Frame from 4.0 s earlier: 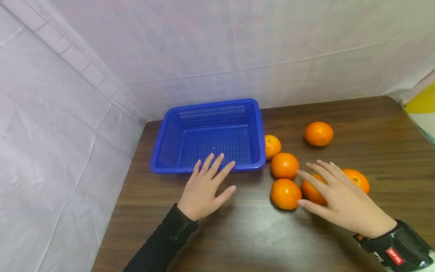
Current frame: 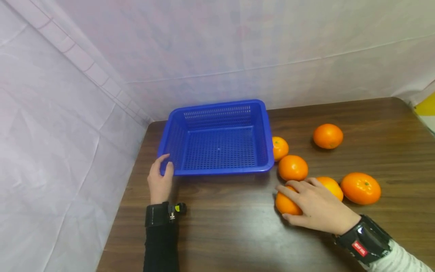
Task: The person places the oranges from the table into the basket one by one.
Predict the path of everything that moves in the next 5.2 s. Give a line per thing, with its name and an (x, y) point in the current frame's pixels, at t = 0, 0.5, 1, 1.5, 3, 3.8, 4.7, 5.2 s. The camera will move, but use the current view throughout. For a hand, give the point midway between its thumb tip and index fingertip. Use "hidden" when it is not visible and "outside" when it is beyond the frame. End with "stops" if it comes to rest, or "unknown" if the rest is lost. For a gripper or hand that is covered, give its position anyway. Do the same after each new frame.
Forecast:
orange: (290, 201) (290, 199) (286, 189) (274, 175) (247, 152) (243, 151) (243, 155) (243, 155)
right hand: (277, 200) (278, 197) (274, 186) (265, 173) (236, 152) (232, 154) stops

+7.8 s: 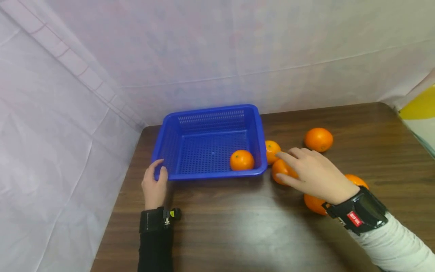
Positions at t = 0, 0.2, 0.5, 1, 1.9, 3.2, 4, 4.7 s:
orange: (319, 200) (319, 200) (319, 200) (319, 200) (318, 199) (315, 196) (295, 175) (280, 163)
right hand: (274, 165) (283, 168) (289, 171) (297, 179) (299, 190) (297, 192) (279, 173) (265, 162)

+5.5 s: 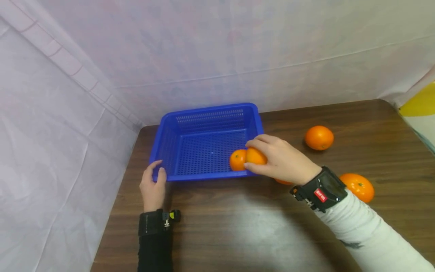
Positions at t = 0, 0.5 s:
orange: (258, 156) (239, 156)
right hand: (243, 156) (226, 157)

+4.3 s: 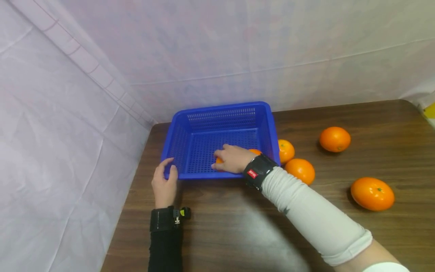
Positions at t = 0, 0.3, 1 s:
right hand: (212, 161) (212, 157) (226, 157)

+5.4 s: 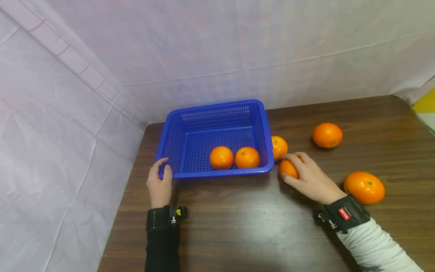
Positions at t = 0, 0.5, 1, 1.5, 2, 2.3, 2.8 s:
orange: (292, 168) (292, 165) (288, 157) (285, 150) (272, 143) (264, 137) (251, 134)
right hand: (280, 165) (280, 163) (276, 156) (273, 148) (261, 142) (253, 137) (240, 134)

